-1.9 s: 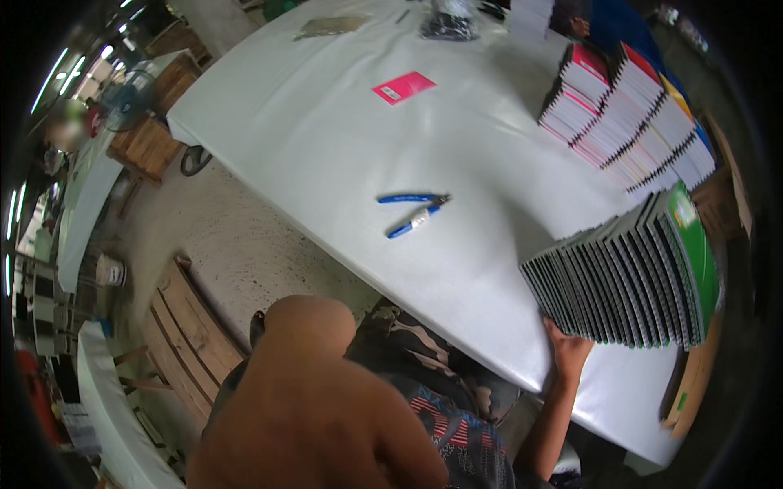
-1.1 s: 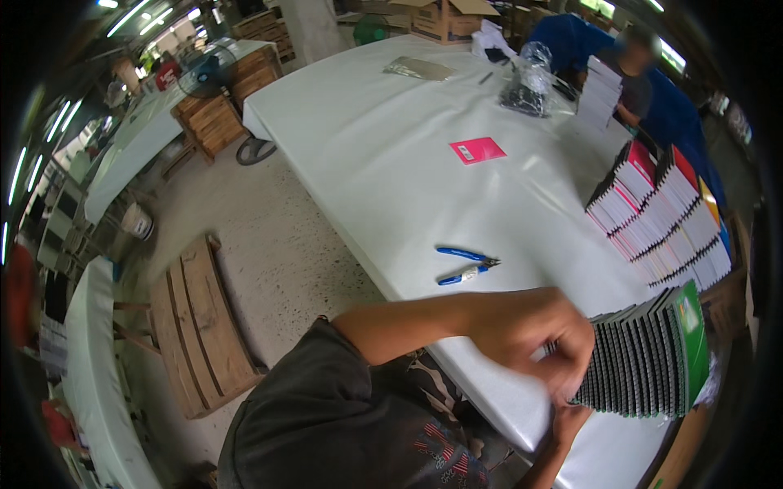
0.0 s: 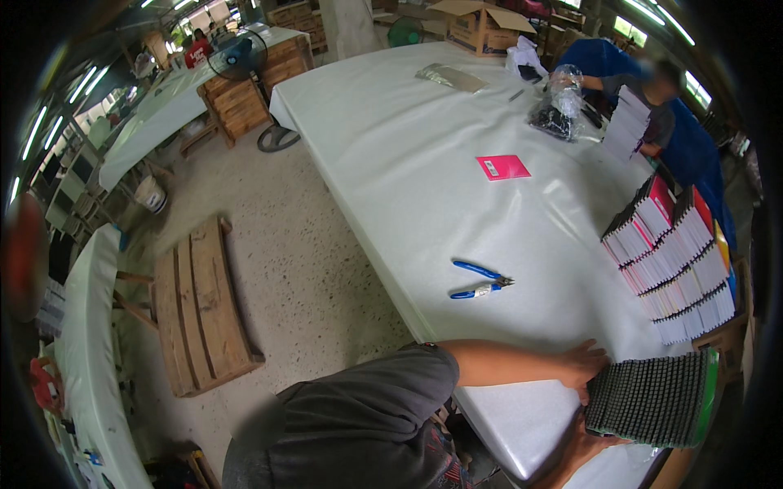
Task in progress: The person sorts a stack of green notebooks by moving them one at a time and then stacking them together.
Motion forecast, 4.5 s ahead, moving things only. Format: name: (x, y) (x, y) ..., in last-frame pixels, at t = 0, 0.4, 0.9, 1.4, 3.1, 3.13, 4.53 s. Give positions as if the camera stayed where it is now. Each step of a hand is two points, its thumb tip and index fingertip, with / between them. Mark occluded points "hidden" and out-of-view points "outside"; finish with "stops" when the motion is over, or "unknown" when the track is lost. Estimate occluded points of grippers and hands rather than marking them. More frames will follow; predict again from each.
tall stack of green spiral notebooks: (651, 399) (650, 409) (652, 383) (660, 391) (641, 398) stops
left hand: (578, 404)/(609, 366) (578, 406)/(603, 373) (583, 393)/(607, 365) (689, 362)/(673, 340) (565, 420)/(572, 384) (563, 422)/(569, 388) (543, 431)/(565, 417)
right hand: (591, 410)/(633, 417) (584, 414)/(625, 417) (584, 406)/(632, 433) unknown

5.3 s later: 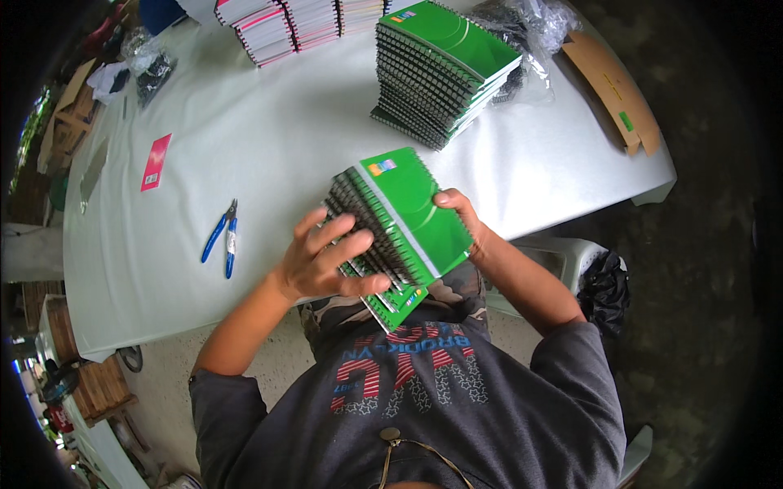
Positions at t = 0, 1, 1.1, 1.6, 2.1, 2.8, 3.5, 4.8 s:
bundle of green spiral notebooks: (398, 230) (458, 227) (453, 224) (461, 223) (457, 217) (447, 221) (406, 194) (415, 206)
green spiral notebook: hidden (291, 175) (312, 173) (294, 194) (294, 194) hidden hidden hidden
green spiral notebook: hidden hidden hidden (367, 193) (314, 200) hidden hidden hidden
green spiral notebook: hidden hidden hidden hidden (382, 215) (297, 188) hidden hidden
left hand: (373, 267)/(392, 275) (267, 195)/(251, 178) (287, 207)/(261, 189) (342, 227)/(340, 221) (371, 226)/(368, 227) (333, 193)/(285, 160) (248, 182)/(244, 166) (296, 206)/(281, 183)
right hand: (436, 195)/(389, 199) (517, 237)/(463, 190) (510, 234)/(457, 191) (500, 240)/(456, 199) (507, 235)/(459, 193) (496, 233)/(455, 196) (466, 202)/(398, 161) (469, 218)/(419, 176)

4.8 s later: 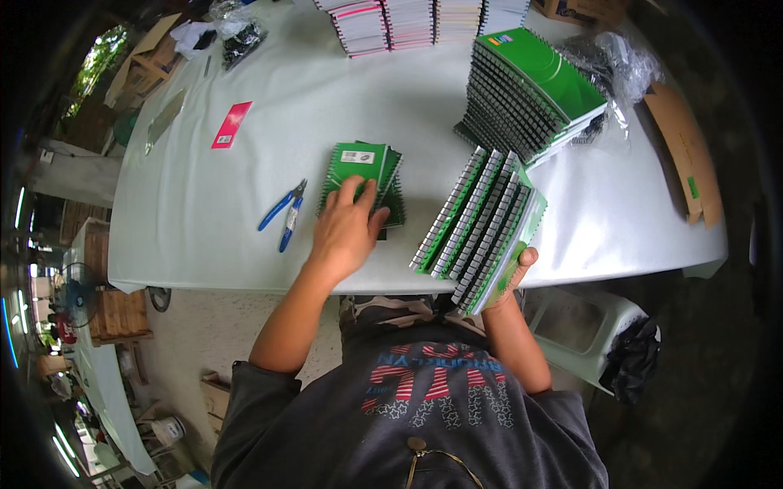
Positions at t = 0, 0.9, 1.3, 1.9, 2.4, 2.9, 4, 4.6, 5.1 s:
bundle of green spiral notebooks: (481, 229) (479, 227) (489, 234) (487, 243) (481, 220) (455, 212) (490, 229) (466, 222) (463, 219)
green spiral notebook: hidden (383, 173) (357, 180) hidden hidden hidden hidden hidden hidden
green spiral notebook: hidden hidden (431, 213) (354, 181) hidden hidden hidden hidden hidden
green spiral notebook: hidden hidden hidden (423, 211) (371, 184) (359, 180) hidden hidden hidden
green spiral notebook: hidden hidden hidden hidden hidden (413, 197) (363, 167) (387, 171) (387, 171)
left hand: (367, 200)/(356, 175) (350, 175)/(352, 160) (402, 203)/(393, 190) (390, 207)/(391, 201) (351, 187)/(316, 171) (366, 201)/(362, 190) (391, 210)/(396, 194) (430, 227)/(430, 219) (421, 220)/(419, 205)
right hand: (529, 253)/(491, 200) (525, 249)/(484, 198) (535, 256)/(496, 200) (528, 260)/(484, 197) (519, 242)/(477, 183) (496, 231)/(449, 189) (524, 248)/(480, 201) (498, 228)/(461, 205) (479, 230)/(450, 214)

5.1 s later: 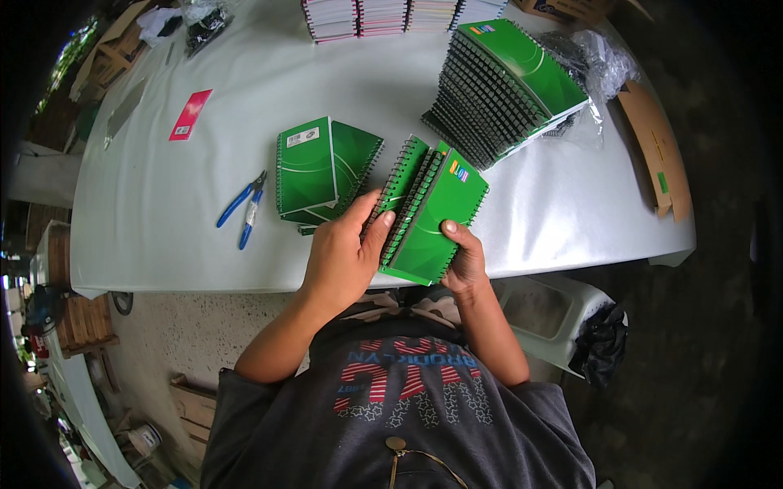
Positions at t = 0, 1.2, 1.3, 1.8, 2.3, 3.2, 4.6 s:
bundle of green spiral notebooks: (432, 211) (429, 222) (430, 224) (433, 235) (439, 219) (414, 180) (425, 208)
green spiral notebook: (399, 183) (331, 172) (331, 172) (331, 172) (331, 172) hidden hidden
green spiral notebook: hidden hidden (392, 195) (392, 210) (324, 171) hidden hidden
left hand: (389, 213)/(386, 197) (401, 226)/(388, 211) (402, 227)/(389, 219) (367, 207)/(369, 210) (289, 159)/(301, 134) (274, 133)/(285, 130) (332, 175)/(347, 148)
right hand: (448, 223)/(417, 206) (458, 236)/(417, 190) (461, 237)/(419, 195) (462, 237)/(420, 207) (468, 225)/(440, 200) (449, 188)/(410, 159) (458, 204)/(422, 185)

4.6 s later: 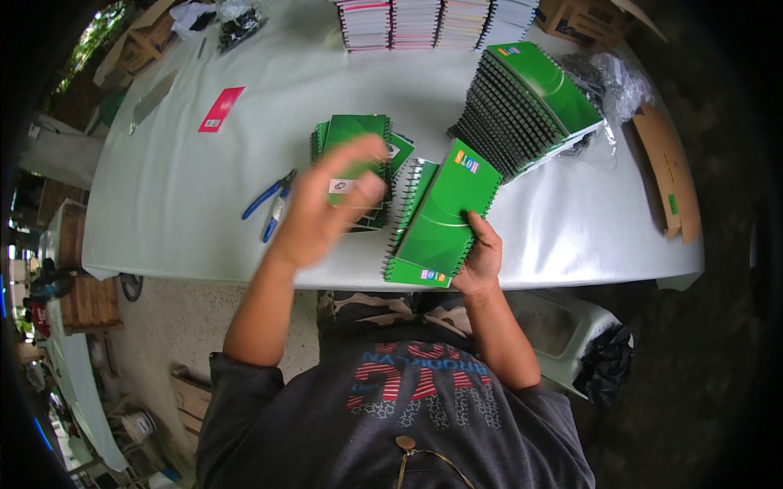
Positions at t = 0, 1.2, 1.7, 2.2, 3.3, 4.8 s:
bundle of green spiral notebooks: (444, 215) (349, 165) (357, 141) (436, 179) (433, 200) (444, 203)
left hand: (360, 176)/(375, 152) (341, 141)/(344, 143) (369, 142)/(347, 114) (436, 237)/(378, 135) (414, 277)/(409, 195) (415, 266)/(388, 174)
right hand: (476, 212)/(443, 193) (404, 128)/(384, 139) (377, 153)/(404, 115) (427, 231)/(472, 147) (437, 270)/(471, 166) (424, 269)/(495, 162)

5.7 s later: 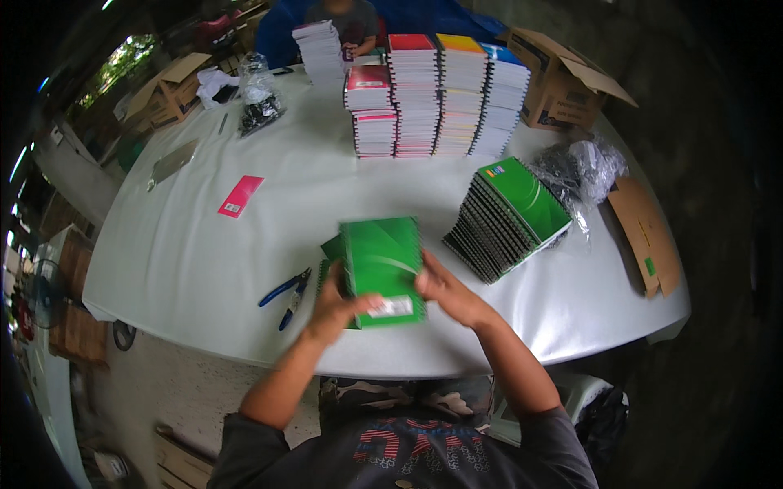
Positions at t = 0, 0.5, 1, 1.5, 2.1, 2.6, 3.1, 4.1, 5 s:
bundle of green spiral notebooks: (383, 271) (307, 143) (339, 128) (337, 135) stops
green spiral notebook: (333, 248) (333, 248) (333, 248) (333, 248) (350, 288) (354, 284) (357, 249) (310, 136) (309, 179)
left hand: (374, 297)/(361, 253) (306, 145)/(309, 153) (325, 128)/(328, 138) (305, 118)/(304, 127) (342, 287)/(313, 267) (350, 263)/(329, 249) (357, 258)/(344, 232) (299, 150)/(298, 151) (293, 181)/(297, 176)
right hand: (407, 282)/(410, 247) (389, 234)/(404, 212) (385, 246)/(393, 220) (382, 243)/(387, 219) (376, 300)/(379, 273) (375, 300)/(377, 278) (374, 265)/(368, 247) (387, 250)/(404, 205) (377, 245)/(397, 206)

